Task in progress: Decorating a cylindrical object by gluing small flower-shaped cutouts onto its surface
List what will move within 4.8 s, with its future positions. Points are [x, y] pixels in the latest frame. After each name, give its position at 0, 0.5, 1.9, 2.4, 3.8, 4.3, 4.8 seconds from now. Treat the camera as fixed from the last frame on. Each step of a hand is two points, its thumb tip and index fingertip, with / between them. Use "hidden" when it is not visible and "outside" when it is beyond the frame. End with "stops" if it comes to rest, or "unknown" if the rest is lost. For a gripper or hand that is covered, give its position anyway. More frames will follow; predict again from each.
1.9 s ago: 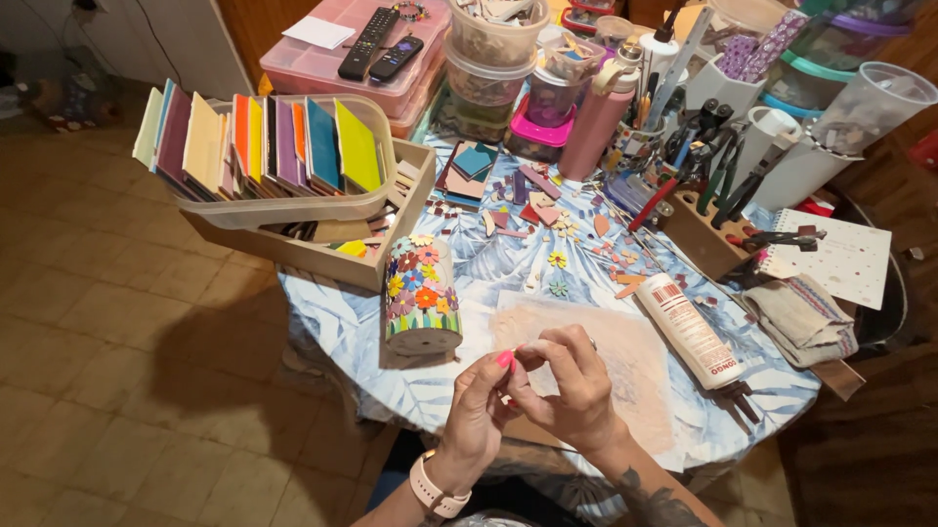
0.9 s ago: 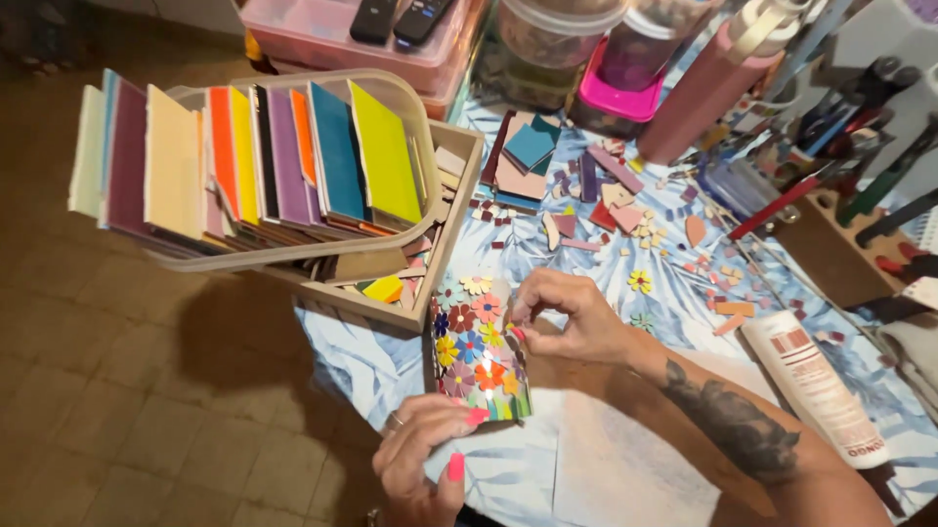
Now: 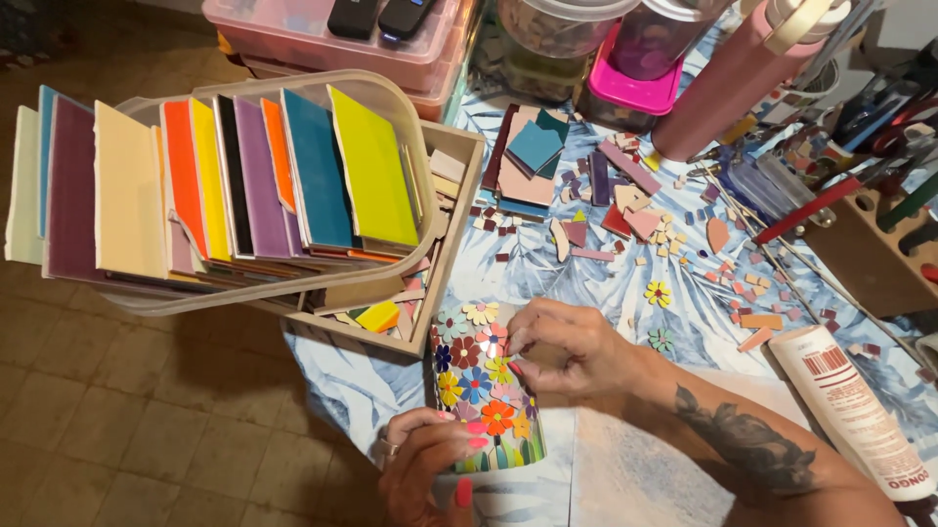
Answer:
left hand: [463, 470]/[472, 447] [464, 469]/[473, 449] [455, 497]/[471, 475] outside/[479, 510] outside outside outside
right hand: [517, 367]/[514, 352] [516, 361]/[523, 349] [574, 313]/[560, 299] [671, 305]/[665, 301] outside outside outside

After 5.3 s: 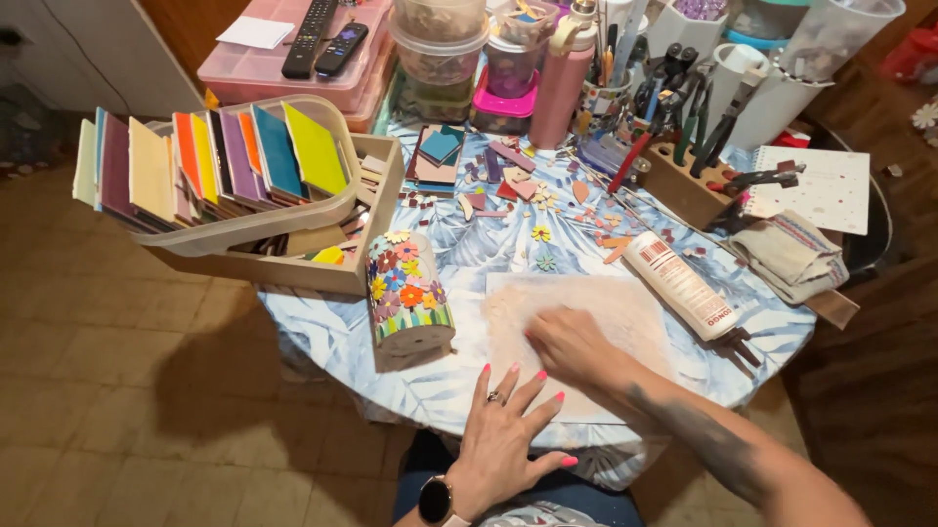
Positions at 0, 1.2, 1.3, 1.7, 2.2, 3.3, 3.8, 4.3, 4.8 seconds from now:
small yellow petal cutout: hidden hidden hidden [562, 377] hidden hidden [550, 392] hidden hidden
left hand: [575, 461]/[559, 405] [576, 437]/[563, 387] [569, 412]/[565, 368] [559, 395]/[566, 364] [559, 418]/[560, 379] [551, 410]/[552, 374] [547, 404]/[551, 379] [543, 405]/[544, 379] [529, 442]/[530, 406]
right hand: [533, 337]/[543, 342] [609, 387]/[626, 399] [590, 379]/[601, 400] [568, 373]/[563, 394] [574, 386]/[592, 404] [585, 375]/[597, 398] [556, 381]/[559, 404] [558, 387]/[558, 400] [498, 329]/[509, 338]

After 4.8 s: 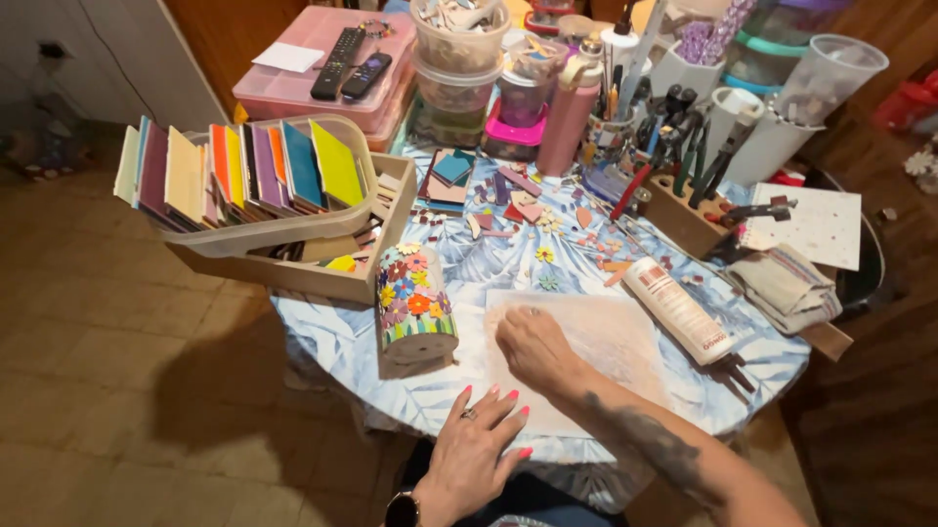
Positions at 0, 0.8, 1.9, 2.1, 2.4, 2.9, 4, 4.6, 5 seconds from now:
left hand: [525, 449]/[528, 413] [523, 384]/[526, 347] [543, 441]/[532, 401] [535, 441]/[530, 402] [535, 450]/[529, 403] [536, 460]/[528, 404] [546, 405]/[549, 361] [535, 458]/[533, 404] [536, 462]/[533, 405]
right hand: [499, 339]/[510, 348] [540, 363]/[544, 378] [575, 408]/[591, 411] [513, 342]/[520, 350] [540, 398]/[552, 394] [509, 365]/[521, 368] [561, 382]/[569, 392] [525, 380]/[537, 379] [572, 404]/[590, 406]

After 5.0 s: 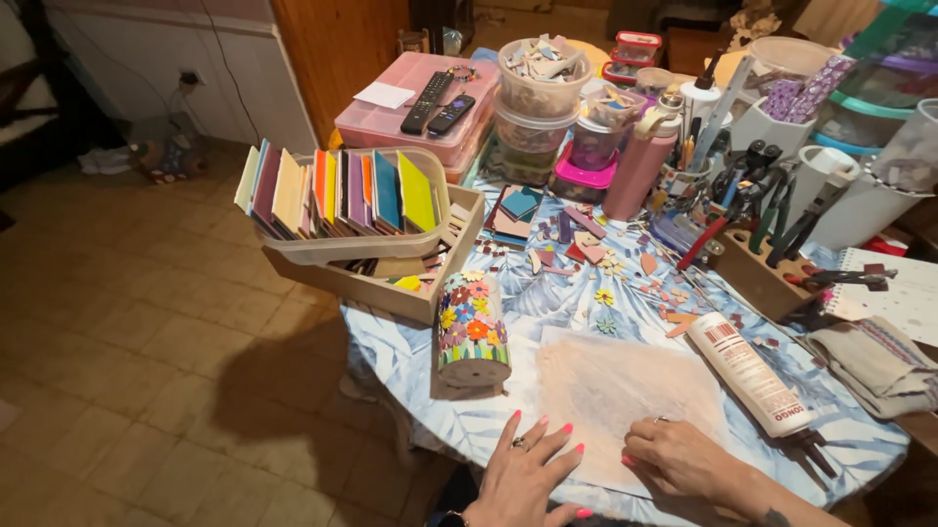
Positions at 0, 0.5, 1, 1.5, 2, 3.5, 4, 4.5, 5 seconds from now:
left hand: [579, 515]/[582, 453] [579, 515]/[581, 454] [580, 517]/[580, 454] [579, 516]/[580, 454] [582, 506]/[581, 448] [581, 411]/[587, 382] [577, 413]/[583, 386] [580, 504]/[586, 455] [568, 475]/[583, 456]
right hand: [623, 459]/[642, 465] [615, 455]/[636, 462] [615, 458]/[631, 460] [617, 457]/[632, 459] [615, 452]/[635, 459] [589, 393]/[576, 408] [589, 395]/[573, 410] [621, 454]/[634, 459] [622, 446]/[632, 443]

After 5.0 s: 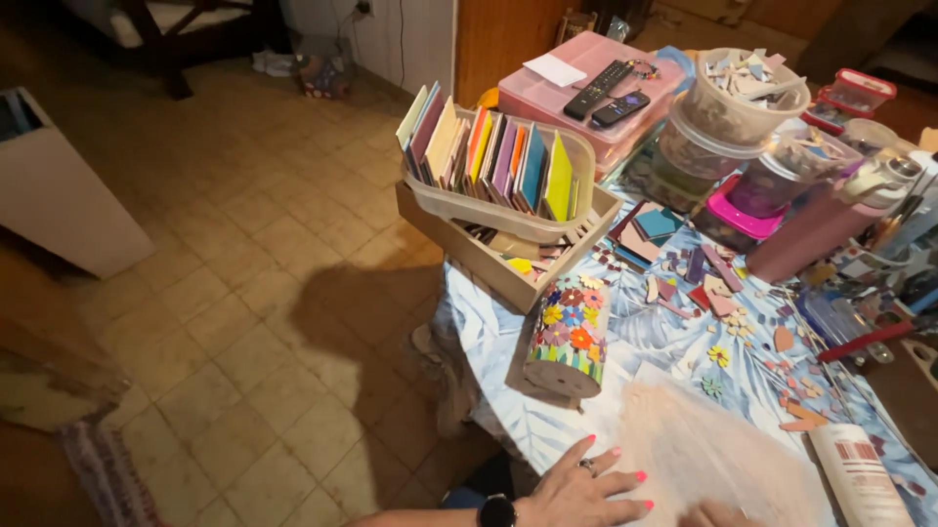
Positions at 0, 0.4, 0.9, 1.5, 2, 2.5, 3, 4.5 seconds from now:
small yellow petal cutout: hidden hidden hidden [711, 490] [709, 499] hidden hidden [728, 470]
left hand: [620, 520]/[642, 510] [620, 518]/[643, 507] [713, 519]/[731, 478] [704, 499]/[719, 477] [717, 510]/[735, 488] outside/[662, 512] outside/[676, 507] [716, 479]/[724, 465]
right hand: [675, 513]/[688, 515] [648, 443]/[662, 452] [738, 507]/outside [726, 489]/[701, 506] [713, 496]/[694, 516] [670, 459]/[683, 479] outside [754, 485]/[710, 474]

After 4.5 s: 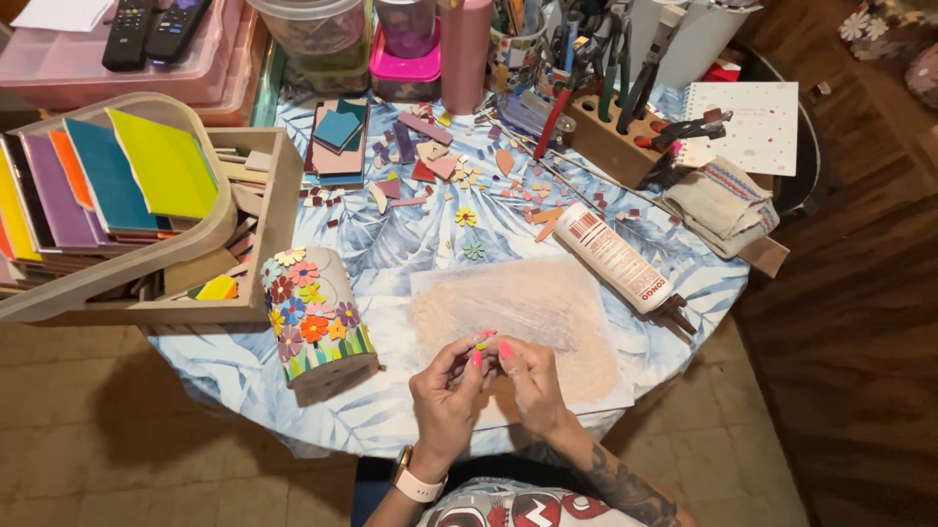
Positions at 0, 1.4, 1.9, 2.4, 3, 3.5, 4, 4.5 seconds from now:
small yellow petal cutout: [482, 346] [466, 354] [468, 365] [485, 378] [460, 391] [479, 388] [487, 389] [494, 390]
white glue bottle with brown nozzle: [614, 259] [614, 259] [614, 259] [614, 259] [597, 247] [696, 258] [671, 286] [679, 304]
left hand: [480, 359]/[482, 339] [464, 367]/[485, 364] [469, 373]/[477, 372] [469, 402]/[471, 384] [463, 398]/[455, 393] [482, 396]/[474, 389] [488, 398]/[483, 391] [494, 399]/[489, 397]
right hand: [498, 349]/[473, 361] [479, 361]/[468, 343] [478, 366]/[469, 361] [502, 371]/[495, 373] [598, 290]/[634, 262] [657, 315]/[663, 243] [617, 340]/[640, 279] [609, 353]/[640, 294]

